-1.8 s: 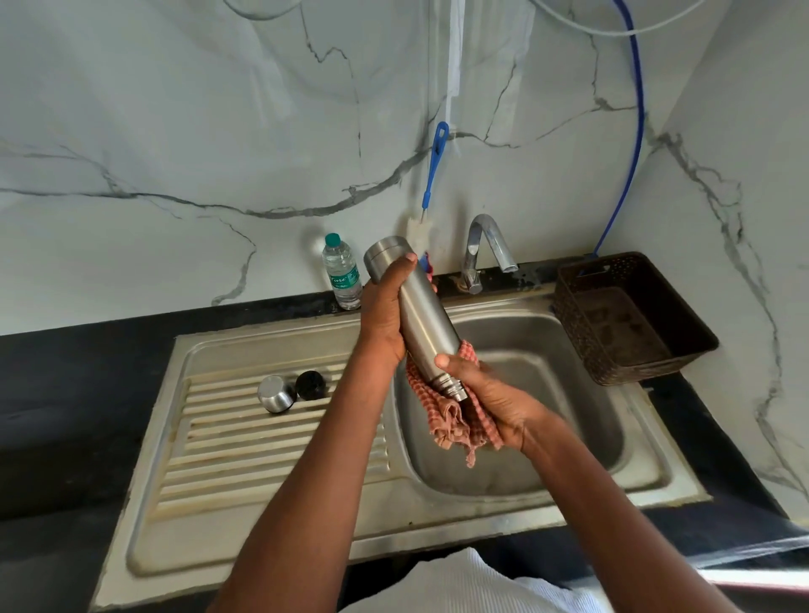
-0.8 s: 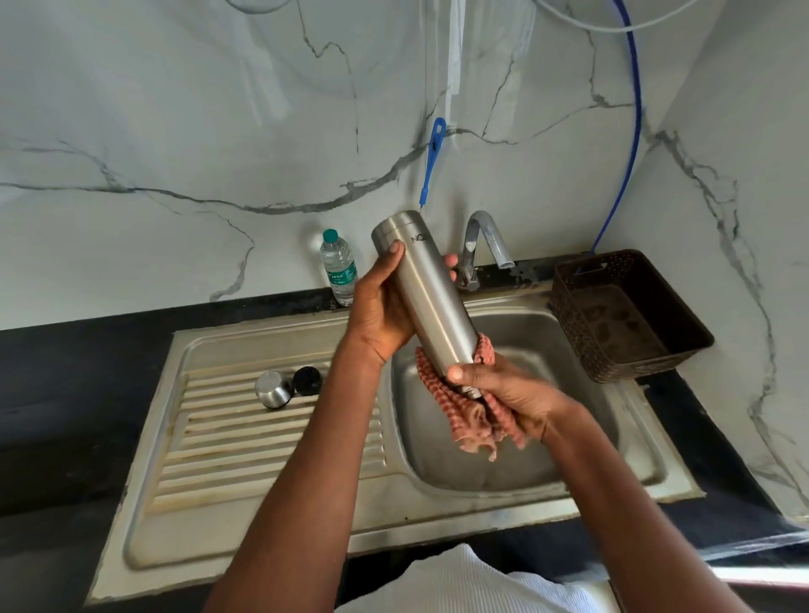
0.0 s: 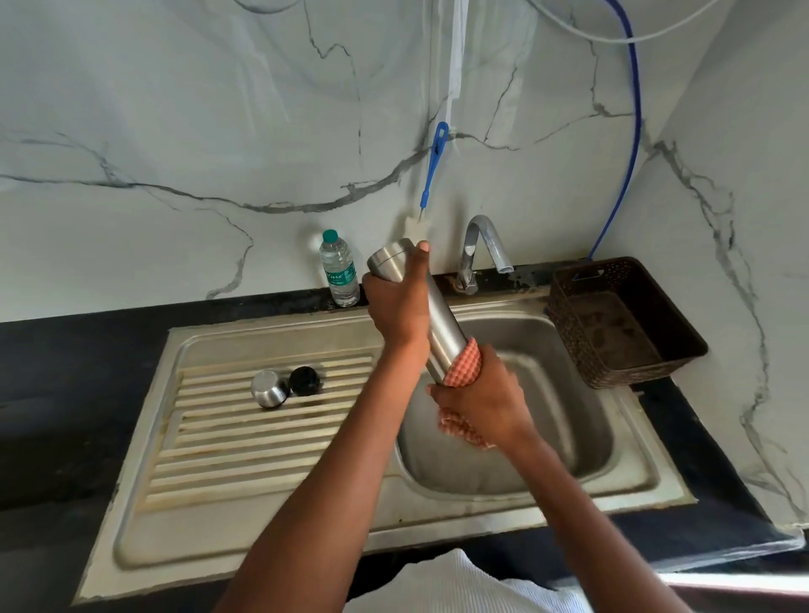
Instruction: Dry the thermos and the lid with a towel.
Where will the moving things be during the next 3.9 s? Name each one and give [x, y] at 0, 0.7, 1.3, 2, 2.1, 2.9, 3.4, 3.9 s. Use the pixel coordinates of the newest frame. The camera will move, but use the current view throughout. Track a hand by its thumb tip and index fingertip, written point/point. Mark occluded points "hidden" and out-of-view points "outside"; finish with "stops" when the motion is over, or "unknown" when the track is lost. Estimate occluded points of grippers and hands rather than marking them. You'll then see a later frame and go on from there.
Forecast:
stainless steel thermos: [431, 313] [404, 310] [422, 306] [453, 364] [450, 347] [429, 317] [446, 321] [442, 305]
red checkered towel: [461, 386] [469, 375] [417, 321] [449, 285] [453, 264] [464, 311] [473, 296] [473, 329]
left hand: [428, 243]/[411, 270] [371, 261]/[395, 286] [420, 276]/[440, 283] [436, 297]/[458, 296] [435, 282]/[459, 282] [412, 260]/[435, 264] [460, 268]/[458, 268] [433, 258]/[425, 247]
right hand: [431, 389]/[461, 360] [430, 369]/[463, 338] [387, 338]/[441, 276] [434, 269]/[452, 236] [436, 253]/[457, 221] [433, 306]/[462, 269] [477, 257]/[487, 238] [490, 274]/[436, 272]

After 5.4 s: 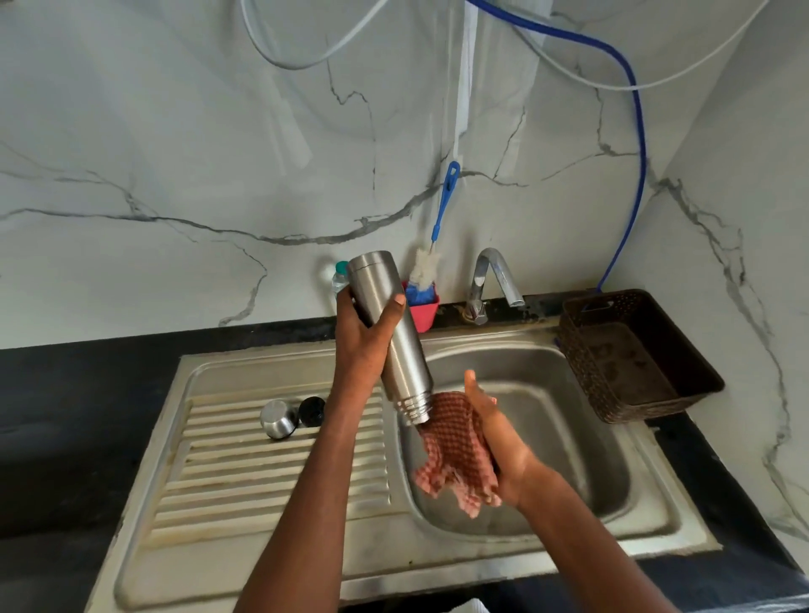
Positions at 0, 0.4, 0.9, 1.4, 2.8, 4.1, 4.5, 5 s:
stainless steel thermos: [394, 339] [411, 384] [440, 375] [454, 367] [443, 372] [390, 368] [389, 409] [384, 432]
red checkered towel: [458, 450] [511, 339] [474, 352] [470, 343] [485, 387] [463, 436] [444, 396] [385, 379]
left hand: [401, 300]/[375, 288] [438, 383]/[421, 338] [464, 394]/[452, 342] [484, 395]/[463, 332] [463, 344]/[440, 312] [386, 334]/[347, 326] [339, 349]/[374, 361] [334, 353]/[378, 347]
right hand: [468, 372]/[419, 412] [496, 340]/[500, 303] [491, 375]/[459, 312] [487, 372]/[459, 308] [468, 393]/[452, 372] [488, 370]/[419, 399] [452, 358]/[431, 336] [361, 387]/[383, 333]

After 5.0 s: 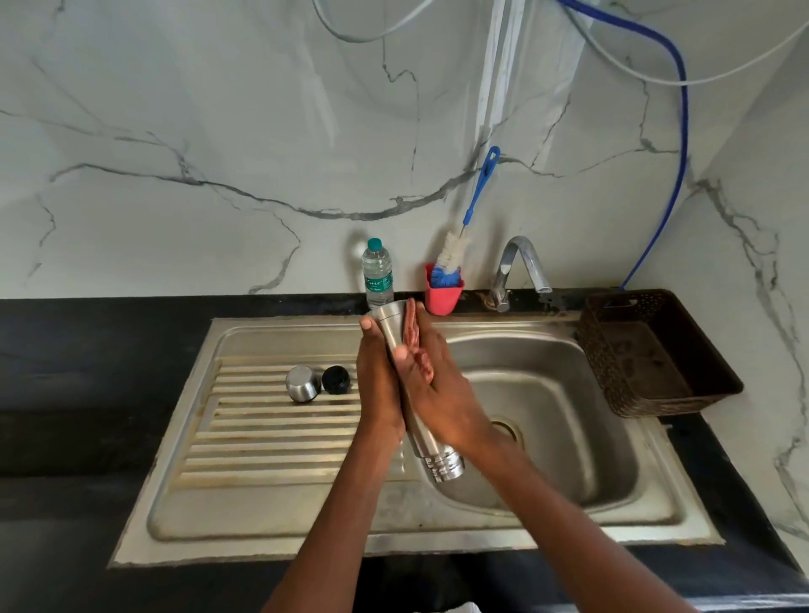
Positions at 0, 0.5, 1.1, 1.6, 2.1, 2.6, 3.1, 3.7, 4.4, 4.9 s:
stainless steel thermos: [411, 394] [419, 381] [416, 352] [409, 331] [402, 328] [424, 387] [391, 386] [314, 377] [221, 418] [240, 419]
red checkered towel: [417, 344] [443, 439] [436, 443] [435, 418] [437, 368] [444, 331] [456, 370] [361, 421] [260, 428] [291, 432]
left hand: [369, 317]/[408, 318] [425, 320]/[425, 324] [420, 287]/[385, 311] [431, 309]/[385, 300] [377, 283]/[376, 295] [407, 305]/[434, 306] [365, 308]/[399, 337] [270, 383]/[296, 382] [258, 452]/[248, 404] [265, 457]/[237, 409]
right hand: [396, 348]/[417, 302] [454, 357]/[408, 377] [468, 347]/[440, 375] [474, 335]/[430, 361] [436, 357]/[429, 327] [421, 252]/[405, 288] [481, 309]/[444, 341] [329, 389]/[345, 369] [214, 445]/[234, 388] [264, 433]/[270, 385]

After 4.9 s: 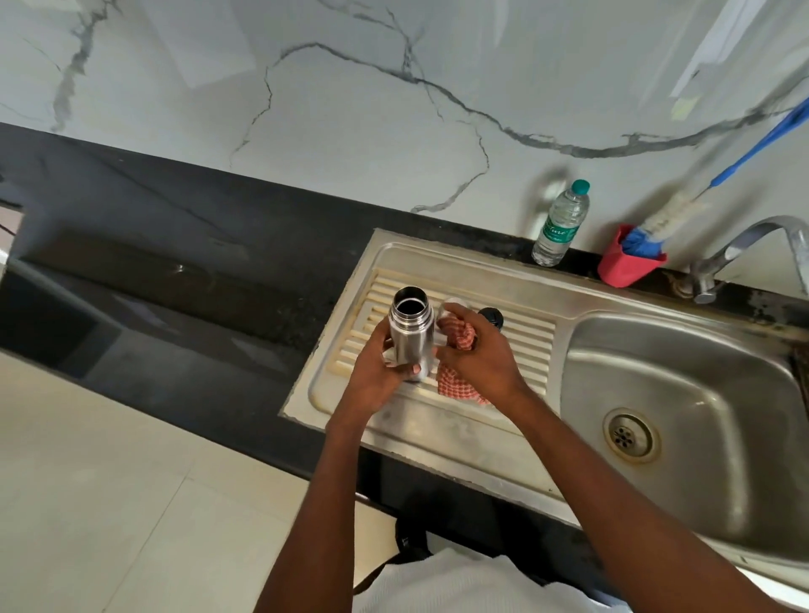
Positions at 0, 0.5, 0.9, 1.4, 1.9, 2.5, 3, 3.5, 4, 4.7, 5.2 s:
red checkered towel: [458, 361] [559, 369] [593, 367] [595, 370] [670, 386] [738, 366] [698, 345] [708, 350] [730, 360] [719, 371] [776, 346]
steel thermos cup lid: [470, 317] [470, 317] [500, 312] [543, 305] [594, 296] [666, 321] [684, 319] [699, 333] [722, 352] [760, 342] [790, 334]
left hand: [420, 375]/[401, 322] [497, 368]/[512, 339] [471, 323]/[462, 288] [469, 301]/[455, 285] [581, 267]/[597, 295] [655, 295]/[650, 295] [658, 308]/[673, 321] [665, 322]/[669, 317] [695, 329]/[697, 326] [736, 334]/[739, 362] [778, 334]/[803, 336]
right hand: [434, 354]/[445, 310] [558, 349]/[551, 340] [596, 345]/[589, 337] [598, 348]/[588, 340] [681, 357]/[664, 350] [722, 364]/[758, 334] [696, 382]/[730, 301] [683, 385]/[720, 310] [683, 376]/[731, 331] [722, 405]/[754, 335] [741, 361]/[777, 315]

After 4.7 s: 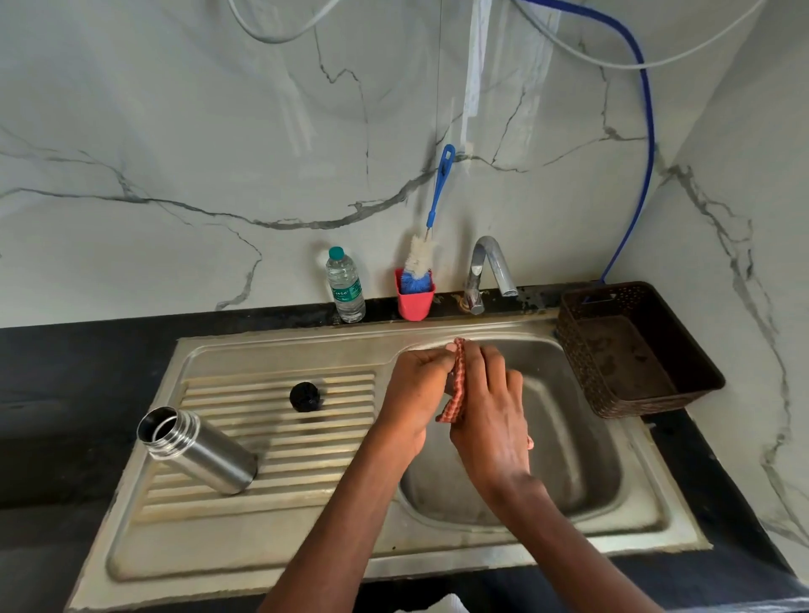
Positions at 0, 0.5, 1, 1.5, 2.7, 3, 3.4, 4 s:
red checkered towel: [456, 382] [472, 350] [477, 364] [475, 362] [459, 418] [463, 417] [434, 428] [451, 400]
steel thermos cup lid: [449, 354] [461, 342] [464, 344] [461, 344] [435, 362] [438, 343] [405, 342] [418, 362]
left hand: [450, 349]/[463, 369] [459, 343]/[477, 339] [466, 346]/[481, 347] [467, 340]/[482, 345] [440, 367]/[453, 369] [425, 354]/[444, 348] [410, 356]/[431, 354] [384, 347]/[436, 349]
right hand: [471, 409]/[464, 344] [457, 371]/[462, 325] [452, 384]/[460, 336] [451, 375]/[457, 326] [412, 412]/[419, 370] [422, 373]/[403, 379] [413, 376]/[386, 381] [429, 393]/[413, 352]

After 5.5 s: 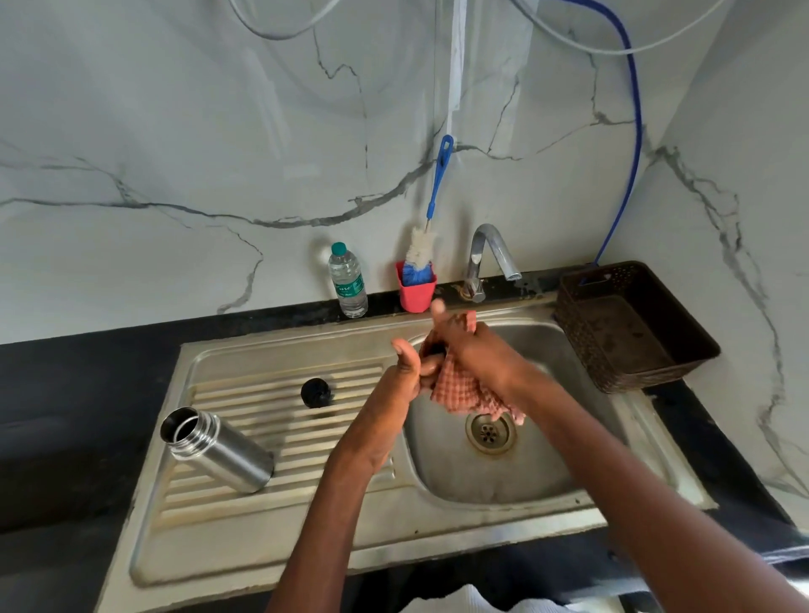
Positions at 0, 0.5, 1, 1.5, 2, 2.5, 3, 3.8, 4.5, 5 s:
red checkered towel: [464, 379] [456, 418] [457, 365] [456, 375] [481, 375] [434, 360] [443, 421] [398, 474] [397, 453] [399, 447]
steel thermos cup lid: [435, 353] [419, 345] [432, 358] [435, 328] [429, 344] [416, 362] [412, 356] [320, 438] [309, 461] [316, 456]
left hand: [414, 340]/[469, 348] [462, 364]/[453, 360] [408, 338]/[465, 341] [396, 318]/[457, 326] [373, 318]/[428, 336] [404, 338]/[455, 343] [426, 362]/[443, 352] [330, 451]/[323, 440] [326, 482]/[310, 461] [322, 446]/[311, 425]
right hand: [432, 300]/[423, 352] [480, 332]/[419, 372] [444, 299]/[427, 335] [468, 285]/[410, 332] [475, 368]/[466, 355] [428, 407]/[418, 329] [423, 383]/[399, 383] [373, 449]/[375, 446] [393, 433]/[385, 432] [398, 431]/[390, 426]

